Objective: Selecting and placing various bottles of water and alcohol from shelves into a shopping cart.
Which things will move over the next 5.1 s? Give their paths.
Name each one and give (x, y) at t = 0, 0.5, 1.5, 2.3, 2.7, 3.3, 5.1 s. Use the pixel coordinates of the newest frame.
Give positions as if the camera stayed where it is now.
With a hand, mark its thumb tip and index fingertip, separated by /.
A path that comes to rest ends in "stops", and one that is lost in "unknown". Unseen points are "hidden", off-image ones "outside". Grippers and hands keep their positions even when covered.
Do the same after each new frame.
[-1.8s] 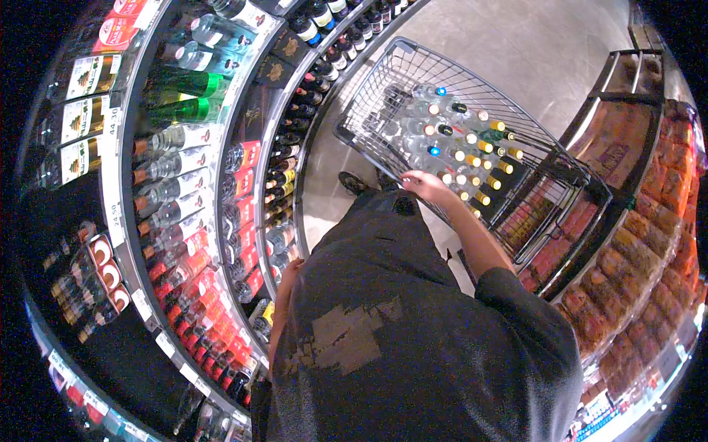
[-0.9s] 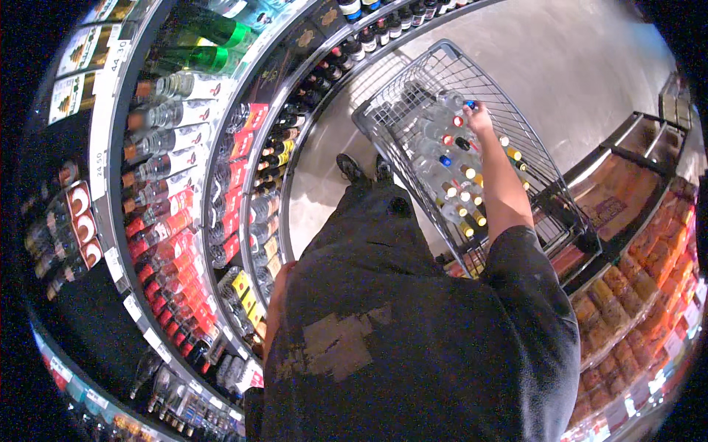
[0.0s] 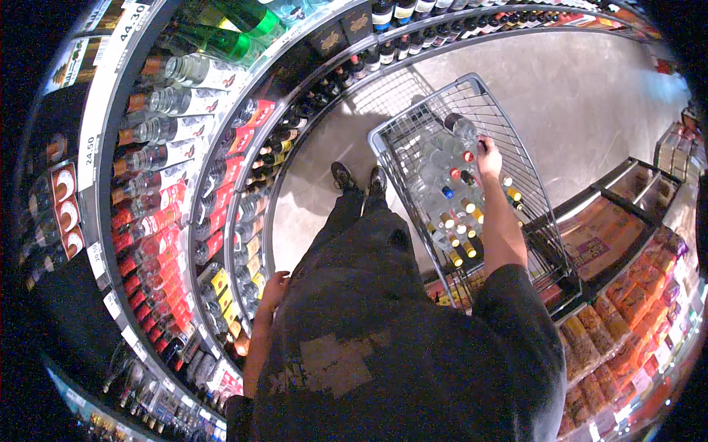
clear red-capped bottle with blue and white label: (444, 162) (444, 162) (444, 162) (444, 162) (436, 164) (445, 173) (45, 270)
left hand: (289, 279)/(288, 273) (288, 270)/(288, 265) (288, 276)/(287, 271) (290, 276)/(286, 269) (299, 269)/(297, 264) (300, 249)/(301, 243) (99, 280)/(66, 264)
right hand: (479, 142)/(480, 139) (486, 152)/(485, 147) (481, 139)/(484, 134) (477, 155)/(489, 160) (444, 167)/(454, 164) (457, 168)/(463, 168) (97, 262)/(72, 210)

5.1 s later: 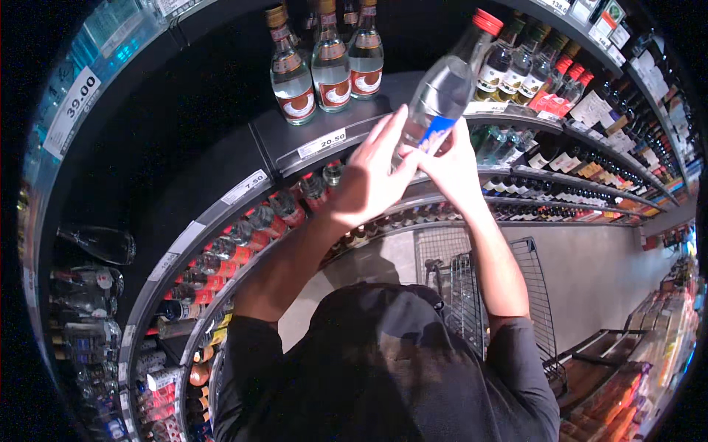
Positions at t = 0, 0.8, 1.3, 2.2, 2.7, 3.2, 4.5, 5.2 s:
clear red-capped bottle with blue and white label: (442, 94) (409, 55) (403, 59) (403, 64) (403, 73) stops
clear red-capped bottle with blue and white label: (504, 284) (504, 284) (504, 284) (504, 284) (504, 284) (504, 284) (491, 286) (515, 263)
left hand: (412, 159)/(399, 111) (402, 111)/(373, 74) (398, 110)/(375, 79) (405, 118)/(375, 82) (354, 270)/(352, 256) (305, 294)/(304, 294) (367, 305)/(363, 301) (487, 282)/(495, 240)
right hand: (406, 152)/(435, 116) (380, 96)/(420, 71) (382, 99)/(420, 77) (392, 106)/(420, 77) (453, 276)/(463, 263) (477, 322)/(480, 317) (493, 293)/(494, 289) (523, 263)/(524, 259)

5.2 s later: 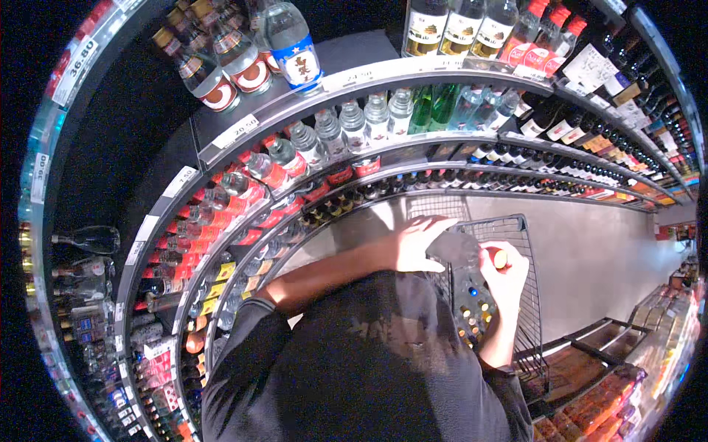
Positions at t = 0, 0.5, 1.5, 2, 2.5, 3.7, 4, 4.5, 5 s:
clear red-capped bottle with blue and white label: (470, 253) (352, 178) (245, 67) (236, 60) (238, 66) (258, 57) (260, 60) (262, 66) (262, 66)
left hand: (441, 269)/(454, 221) (380, 224)/(362, 169) (281, 95)/(215, 69) (258, 76)/(228, 52) (258, 74)/(240, 50) (284, 82)/(257, 78) (285, 89)/(254, 76) (281, 135)/(262, 104) (274, 143)/(260, 111)
right hand: (483, 253)/(486, 248) (375, 228)/(389, 167) (237, 113)/(273, 64) (260, 104)/(270, 49) (317, 61)/(345, 25) (313, 80)/(332, 43) (314, 82)/(330, 42) (436, 241)/(444, 224) (451, 300)/(463, 296)

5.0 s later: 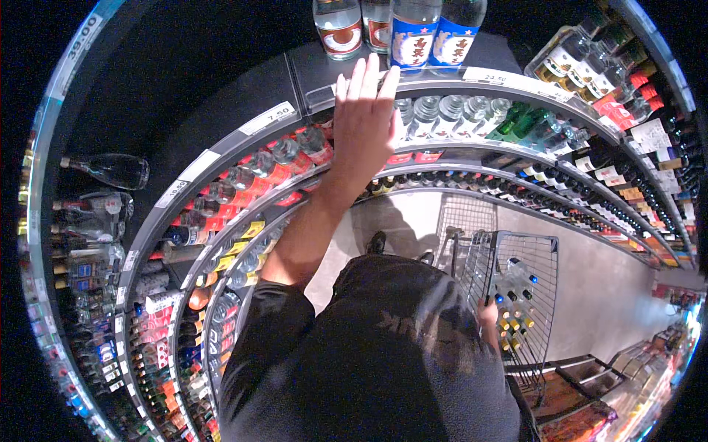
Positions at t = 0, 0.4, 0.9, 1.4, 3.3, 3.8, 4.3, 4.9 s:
clear blue-capped bottle with dark blue label: (520, 271) (520, 271) (520, 271) (520, 271) (520, 271) (436, 255) (434, 269) (414, 287)
metal wire shopping cart: (513, 307) (505, 300) (491, 305) (466, 315) (420, 319) stops
left hand: (392, 111)/(392, 72) (375, 220)/(379, 207) (335, 259)/(332, 256) (325, 268)/(325, 267) (253, 273)/(255, 272) (252, 303)/(252, 299) (318, 282)/(321, 278) (383, 281)/(384, 276)
right hand: (476, 300)/(486, 299) (485, 293)/(490, 296) (469, 296)/(475, 302) (431, 295)/(436, 300) (429, 280)/(446, 281) (436, 264)/(448, 267) (426, 274)/(436, 274) (434, 324)/(435, 320)

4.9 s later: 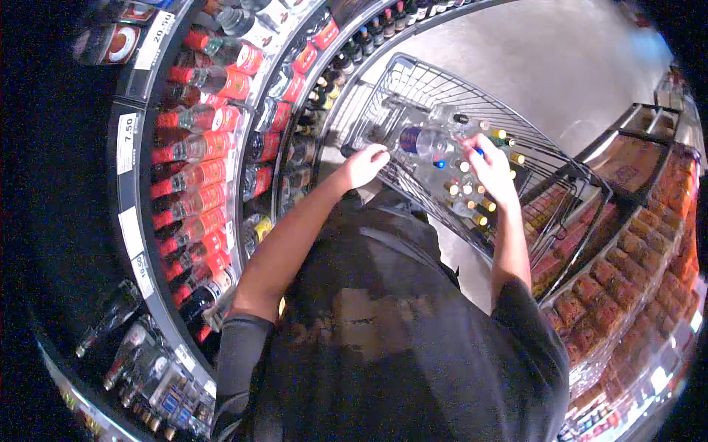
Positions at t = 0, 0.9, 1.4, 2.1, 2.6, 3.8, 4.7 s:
clear blue-capped bottle with dark blue label: (431, 144) (280, 228) (95, 212) (76, 152) (100, 106) (100, 115) (113, 92)
left hand: (389, 157)/(387, 153) (304, 253)/(298, 192) (171, 222)/(118, 183) (108, 143)/(78, 162) (113, 102)/(98, 120) (123, 126)/(112, 121) (142, 105)/(125, 101)
right hand: (471, 154)/(469, 149) (251, 94)/(234, 122) unknown

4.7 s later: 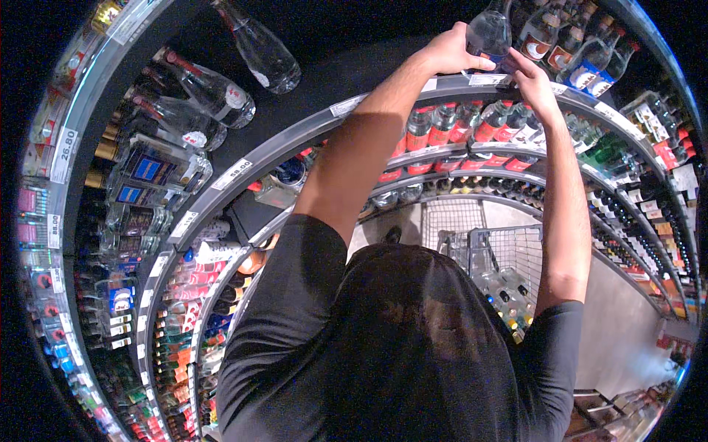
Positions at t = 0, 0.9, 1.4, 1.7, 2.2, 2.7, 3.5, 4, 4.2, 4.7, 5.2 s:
clear blue-capped bottle with dark blue label: (483, 288) (483, 288) (483, 288) (483, 288) (479, 287) (483, 284) (494, 288) (520, 298) (520, 303) (469, 314) (416, 347)
left hand: (489, 72)/(470, 42) (481, 72)/(468, 41) (472, 95)/(462, 52) (474, 212)/(474, 211) (471, 267)/(466, 268) (450, 268)/(449, 267) (447, 278)/(445, 278) (487, 309)/(509, 274) (493, 312)/(515, 277) (448, 334)/(477, 305) (406, 341)/(434, 327)
right hand: (517, 73)/(510, 50) (517, 87)/(516, 60) (482, 310)/(485, 306) (451, 314)/(458, 312) (465, 294)/(476, 296) (468, 288)/(477, 288) (481, 291)/(485, 291) (529, 301)/(532, 297) (548, 304)/(545, 301) (535, 286)/(516, 257) (486, 305)/(470, 294)

